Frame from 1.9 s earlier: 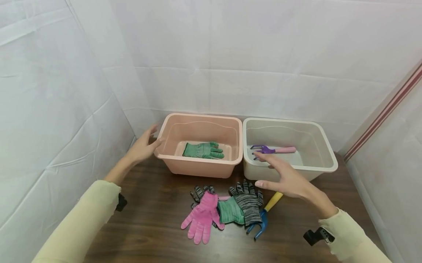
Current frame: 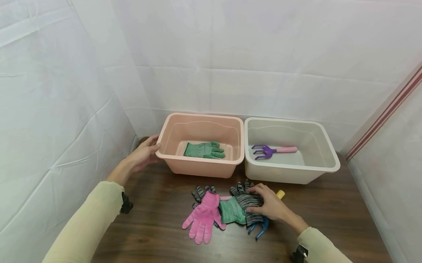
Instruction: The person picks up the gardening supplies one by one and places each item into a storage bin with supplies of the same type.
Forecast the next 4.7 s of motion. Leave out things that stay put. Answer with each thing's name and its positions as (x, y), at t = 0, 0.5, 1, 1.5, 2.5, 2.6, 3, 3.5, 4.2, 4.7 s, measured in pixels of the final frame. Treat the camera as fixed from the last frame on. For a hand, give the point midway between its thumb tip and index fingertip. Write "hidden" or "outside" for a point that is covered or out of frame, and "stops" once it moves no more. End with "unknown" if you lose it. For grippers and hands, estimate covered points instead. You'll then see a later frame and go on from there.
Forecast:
gray and black striped glove: (249, 202) (248, 202) (248, 202) (248, 201) (246, 196) (245, 196) (241, 195) (238, 192) (235, 185) (233, 182)
right hand: (241, 196) (241, 198) (242, 197) (244, 194) (244, 188) (243, 188) (238, 187) (235, 184) (232, 179) (230, 175)

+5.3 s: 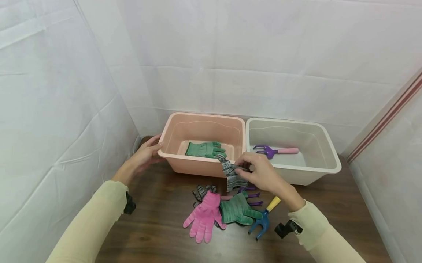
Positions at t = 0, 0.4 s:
right hand: (230, 168) (232, 159)

